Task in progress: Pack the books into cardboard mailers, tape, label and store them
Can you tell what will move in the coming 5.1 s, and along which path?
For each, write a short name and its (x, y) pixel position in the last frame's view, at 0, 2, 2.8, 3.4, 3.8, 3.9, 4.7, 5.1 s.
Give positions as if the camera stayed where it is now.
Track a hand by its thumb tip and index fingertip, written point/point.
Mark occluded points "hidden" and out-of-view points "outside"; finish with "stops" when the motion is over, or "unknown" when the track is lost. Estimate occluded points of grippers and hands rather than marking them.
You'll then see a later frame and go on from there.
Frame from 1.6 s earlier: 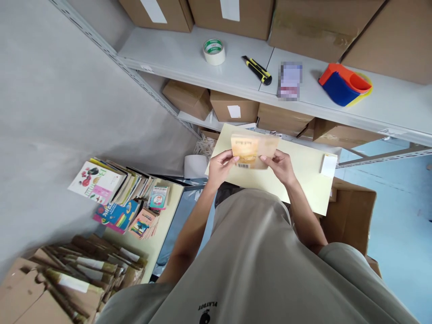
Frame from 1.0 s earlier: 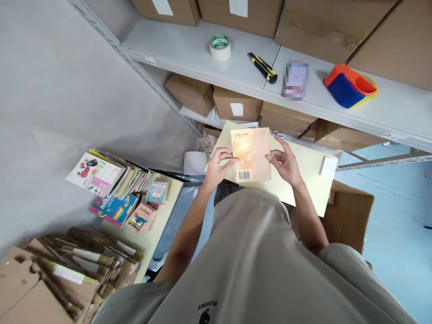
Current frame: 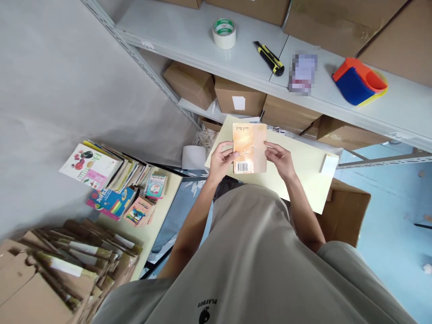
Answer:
small orange book: (249, 148) (233, 138) stops
white foam wrapping sheet: hidden (221, 158) (221, 158) (216, 158) (209, 151) (203, 148) (155, 123) (153, 115)
left hand: (239, 152)/(234, 145) (204, 161)/(204, 160) unknown
right hand: (264, 151)/(263, 143) (207, 138)/(207, 139) (221, 155)/(221, 153) unknown

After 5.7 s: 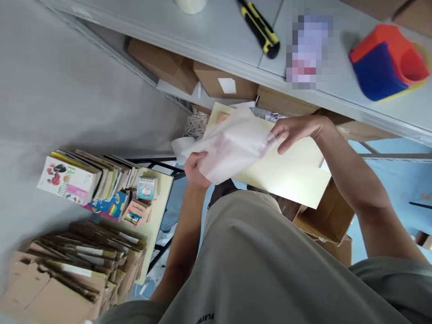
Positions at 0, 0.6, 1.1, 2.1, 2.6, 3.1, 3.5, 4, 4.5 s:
small orange book: (225, 121) (225, 121) (225, 121) (226, 128) (234, 115) (281, 165) (280, 165) (276, 163) (274, 161)
white foam wrapping sheet: (231, 144) (263, 151) (259, 151) (257, 154) (257, 154) (257, 154) (257, 154) (257, 154) (251, 150)
left hand: (204, 153)/(213, 141) (226, 143)/(231, 143) (231, 152)/(229, 153) (223, 124)/(218, 117) (234, 112)/(230, 109) (282, 150)/(275, 152) (274, 158)/(273, 158) (271, 156)/(272, 155) (268, 162)/(268, 154)
right hand: (273, 154)/(263, 147) (302, 170)/(299, 171) (293, 150)/(299, 154) (228, 144)/(231, 143) (230, 144)/(229, 146) (292, 166)/(282, 169) (287, 167)/(284, 171) (297, 172)/(295, 177) (277, 164)/(274, 165)

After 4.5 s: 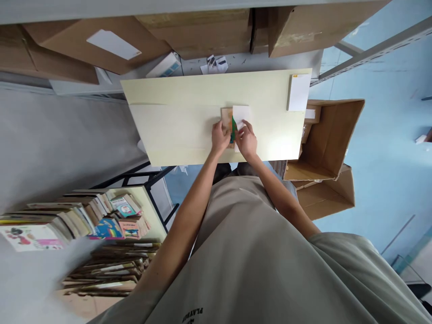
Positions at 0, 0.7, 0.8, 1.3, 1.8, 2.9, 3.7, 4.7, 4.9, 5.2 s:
small orange book: (234, 126) (239, 126) (239, 127) (236, 126) (220, 124) (212, 126) (218, 127) stops
white foam wrapping sheet: (192, 128) (188, 126) (187, 127) (178, 120) (171, 121) (173, 130) (154, 130) stops
yellow and black utility knife: outside outside outside outside outside outside outside (212, 127) (206, 118) (206, 118)
left hand: (229, 129)/(226, 120) (234, 139)/(235, 136) (236, 141)/(236, 136) (233, 146)/(233, 135) (220, 146)/(222, 146) (196, 137)/(199, 127) (17, 42)/outside (196, 136)/(199, 121) (192, 130)/(198, 113) (193, 130)/(197, 112)
right hand: (235, 129)/(235, 132) (245, 117)/(249, 124) (245, 117)/(248, 124) (233, 125)/(236, 104) (208, 104)/(215, 97) (217, 134)/(224, 119) outside (205, 138)/(210, 123) (200, 126)/(206, 113) (200, 124)/(205, 111)

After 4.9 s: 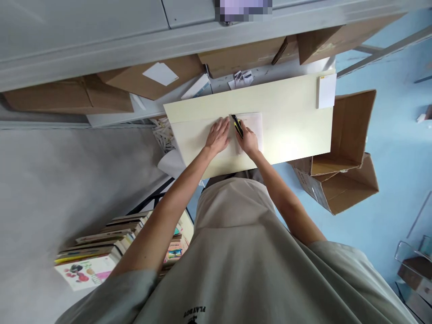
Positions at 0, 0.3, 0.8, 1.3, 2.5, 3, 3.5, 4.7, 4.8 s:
small orange book: (250, 131) (250, 131) (250, 131) (250, 131) (250, 131) (250, 131) (249, 130) (315, 112) (326, 107)
white foam wrapping sheet: (204, 140) (204, 140) (204, 140) (204, 140) (204, 140) (204, 140) (210, 139) (210, 130) (211, 126)
yellow and black utility knife: (238, 126) (236, 126) (235, 130) (237, 148) (228, 82) outside outside stops
left hand: (230, 139)/(233, 122) (230, 138)/(232, 121) (233, 137)/(232, 120) (236, 138)/(232, 118) (212, 122)/(217, 106) (181, 90)/(180, 62) (241, 145)/(240, 138) (259, 113)/(256, 99) (262, 107)/(260, 96)
right hand: (239, 133)/(240, 120) (237, 131)/(239, 119) (235, 136)/(238, 125) (242, 156)/(240, 143) (228, 108)/(231, 80) outside (259, 136)/(260, 129) (336, 111)/(321, 110) (345, 109)/(328, 107)

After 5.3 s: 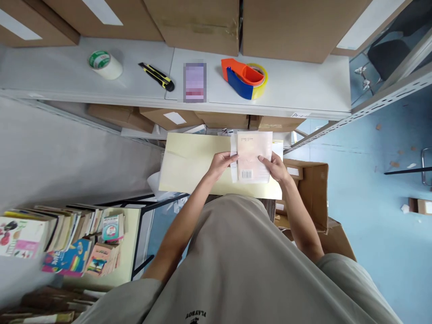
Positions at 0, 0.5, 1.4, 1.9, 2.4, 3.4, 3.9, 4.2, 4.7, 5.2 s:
small orange book: (254, 157) (236, 153) (200, 152) (181, 157) (180, 149) (183, 152) stops
left hand: (240, 156)/(239, 158) (230, 155)/(228, 156) (185, 152)/(190, 153) (181, 160)/(185, 156) (171, 152)/(173, 151) (95, 269)/(105, 246) outside outside outside outside
right hand: (259, 156)/(257, 153) (241, 156)/(244, 145) (203, 148)/(208, 154) (172, 156)/(178, 159) (167, 153)/(176, 154) (118, 236)/(134, 203) outside/(49, 316) outside outside outside/(58, 292)

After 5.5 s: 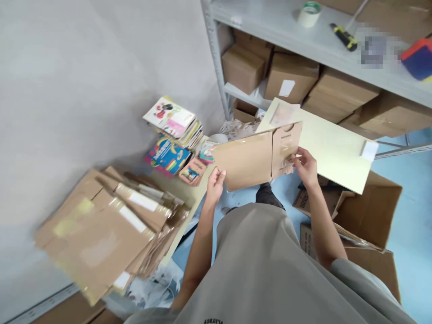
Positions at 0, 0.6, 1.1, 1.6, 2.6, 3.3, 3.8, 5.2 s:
brown cardboard mailer box: (257, 157) (326, 129) (333, 126) (335, 124) (334, 122) (334, 124) (334, 123) (351, 115)
left hand: (227, 169)/(226, 171) (301, 131)/(299, 129) (315, 116)/(304, 123) (314, 125)/(308, 121) (311, 127)/(313, 122) (307, 124)/(310, 123) (307, 123)/(310, 123) (396, 66)/(403, 65)

